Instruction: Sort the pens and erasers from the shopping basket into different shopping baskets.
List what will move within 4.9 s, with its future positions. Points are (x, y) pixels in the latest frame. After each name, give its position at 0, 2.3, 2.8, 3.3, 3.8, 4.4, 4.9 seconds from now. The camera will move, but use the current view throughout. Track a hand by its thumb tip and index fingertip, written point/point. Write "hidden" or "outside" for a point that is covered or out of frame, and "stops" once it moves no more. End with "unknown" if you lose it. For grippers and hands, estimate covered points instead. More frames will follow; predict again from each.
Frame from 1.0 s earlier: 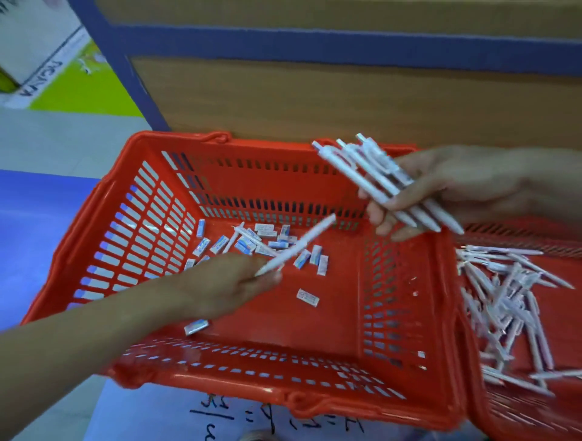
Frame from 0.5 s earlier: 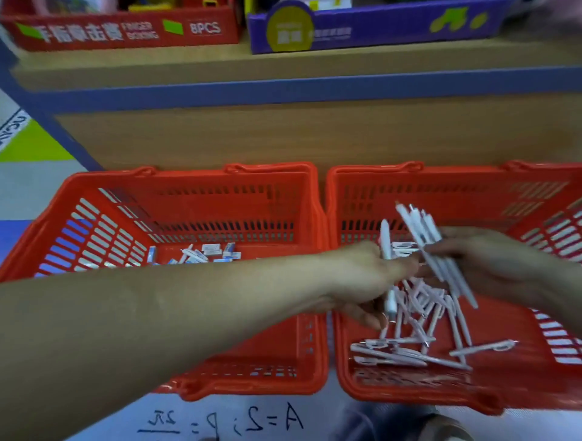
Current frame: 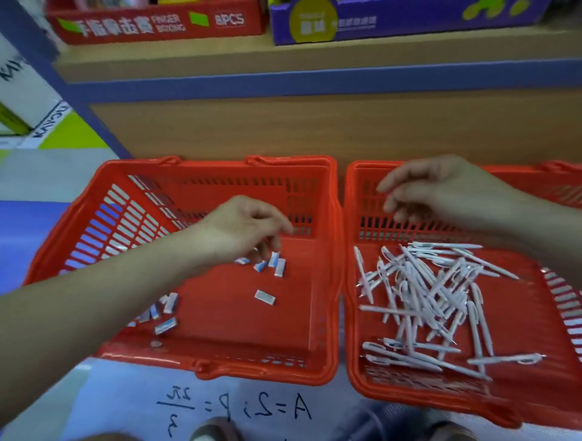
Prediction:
left hand: (280, 226)/(292, 237) (408, 281)/(403, 277) (360, 206)/(382, 213) (161, 264)/(173, 256) (173, 305)/(180, 286) (183, 301)/(190, 293) (196, 254)/(204, 245)
right hand: (396, 197)/(379, 195) (457, 279)/(453, 282) (422, 201)/(403, 196) (272, 245)/(263, 236) (268, 277)/(257, 257) (242, 274)/(241, 266) (205, 257)/(200, 268)

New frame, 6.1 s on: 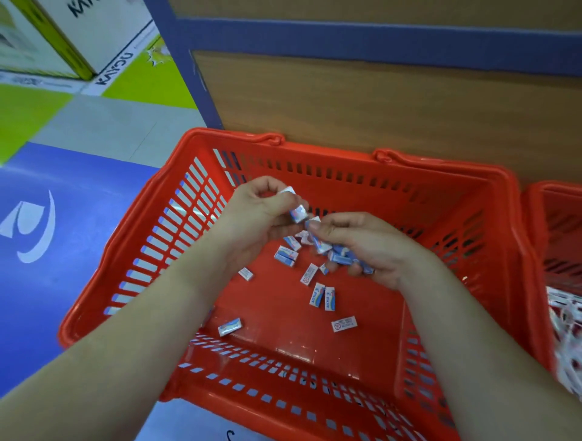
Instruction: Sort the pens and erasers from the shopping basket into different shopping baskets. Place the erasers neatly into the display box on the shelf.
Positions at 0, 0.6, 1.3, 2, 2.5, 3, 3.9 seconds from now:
blue and white Pilot eraser: (294, 206) (238, 91) hidden hidden hidden hidden hidden
left hand: (299, 201)/(290, 195) (409, 166)/(337, 60) unknown
right hand: (304, 223)/(306, 239) (317, 70)/(274, 154) unknown

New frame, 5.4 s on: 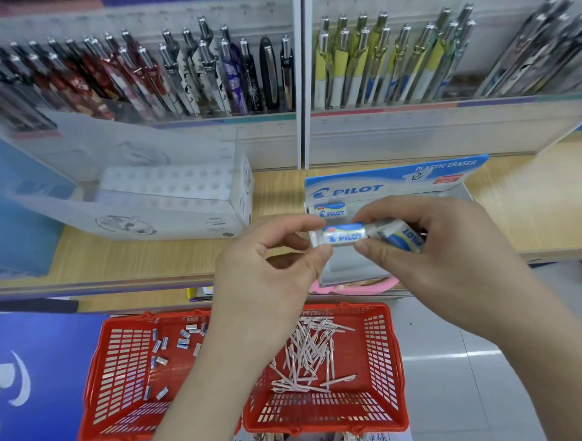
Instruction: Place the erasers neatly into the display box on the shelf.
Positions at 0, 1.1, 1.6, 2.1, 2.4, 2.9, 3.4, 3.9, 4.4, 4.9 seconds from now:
blue and white Pilot eraser: (340, 235) (327, 216) stops
blue and white Pilot eraser: (401, 235) (394, 198) (354, 175) (349, 199) (346, 222) (349, 230) (333, 235) stops
blue and white Pilot eraser: hidden hidden hidden hidden (273, 232) (284, 238) (290, 242) (289, 241) (278, 236) (278, 235)
blue and white Pilot eraser: hidden hidden hidden hidden (254, 244) (267, 250) (265, 249) (264, 247) (263, 246) (262, 258)
left hand: (330, 248)/(332, 220) (317, 204)/(321, 194) unknown
right hand: (354, 245)/(347, 229) (370, 193)/(357, 200) (363, 174)/(330, 143) (368, 213)/(353, 189) (340, 256)/(340, 205) (343, 251)/(339, 221) (336, 244)/(339, 224) (333, 238)/(333, 214) (339, 230)/(340, 212) (307, 279)/(307, 241)

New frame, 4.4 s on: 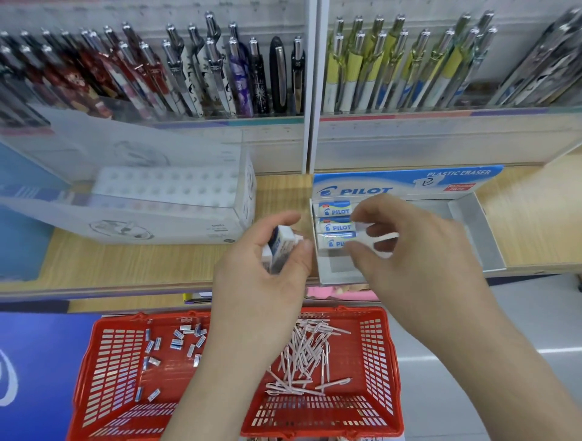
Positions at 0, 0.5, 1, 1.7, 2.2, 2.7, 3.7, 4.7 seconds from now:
blue and white Pilot eraser: hidden (324, 278) (352, 270) (354, 258) (341, 255) stops
blue and white Pilot eraser: (283, 246) (286, 250) (287, 298) (285, 269) (290, 263) (271, 255) (370, 286) (342, 275)
blue and white Pilot eraser: (266, 256) (269, 272) (269, 301) (273, 273) (279, 266) (261, 265) (293, 309) (285, 277)
left hand: (311, 240)/(311, 214) (311, 252)/(325, 233) (354, 290)/(351, 254) (321, 257)/(327, 245) (326, 251)/(327, 240) (297, 260)/(300, 217) (388, 305)/(364, 278) (325, 259)/(321, 263)
right hand: (345, 241)/(348, 221) (317, 297)/(317, 255) (388, 263)/(363, 247) (362, 271)/(353, 251) (338, 263)/(351, 250) (353, 242)/(357, 233) (389, 293)/(373, 259) (345, 263)/(356, 255)

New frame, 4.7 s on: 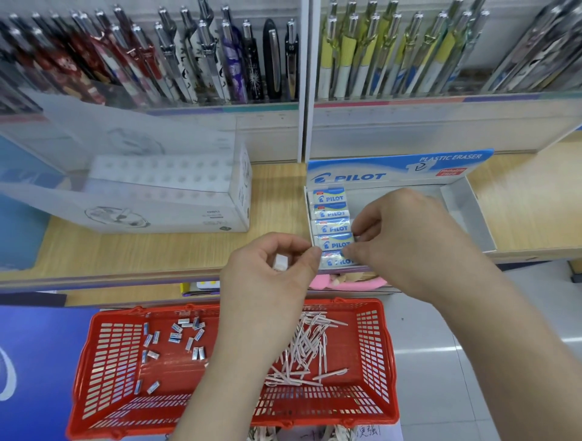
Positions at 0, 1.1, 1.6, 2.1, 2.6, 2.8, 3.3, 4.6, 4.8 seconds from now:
blue and white Pilot eraser: (281, 263) (355, 233) (381, 218) (375, 207) (363, 188) (362, 188) stops
handful of Pilot erasers: hidden hidden hidden hidden hidden hidden hidden (161, 344) (174, 329)
left hand: (320, 245)/(316, 249) (361, 247)/(351, 238) (376, 227)/(362, 227) (320, 211)/(329, 183) (325, 215)/(321, 188) (325, 215)/(318, 188) (299, 243)/(311, 222) (161, 366)/(164, 350) (180, 342)/(177, 323)
right hand: (340, 249)/(351, 242) (380, 229)/(353, 228) (396, 236)/(379, 213) (370, 205)/(373, 197) (368, 183)/(377, 185) (365, 183)/(374, 188) (385, 192)/(372, 195) (191, 353)/(182, 335) (198, 341)/(179, 328)

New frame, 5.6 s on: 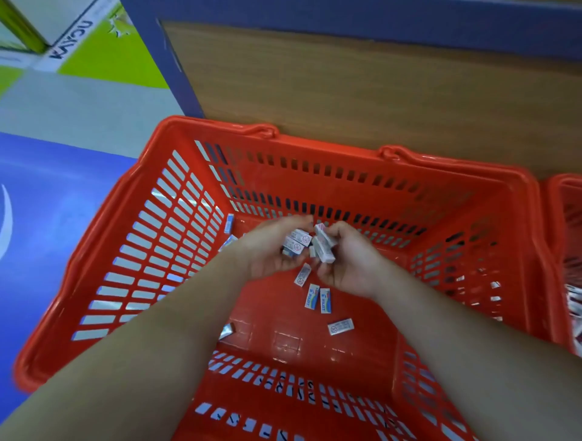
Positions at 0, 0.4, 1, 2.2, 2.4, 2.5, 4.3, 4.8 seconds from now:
handful of Pilot erasers: (296, 242) (296, 223) hidden hidden hidden hidden hidden hidden
handful of Pilot erasers: (323, 244) (336, 229) hidden hidden hidden hidden hidden hidden
left hand: (316, 225)/(316, 229) (317, 194)/(317, 206) unknown
right hand: (320, 234)/(307, 241) (318, 198)/(309, 217) unknown

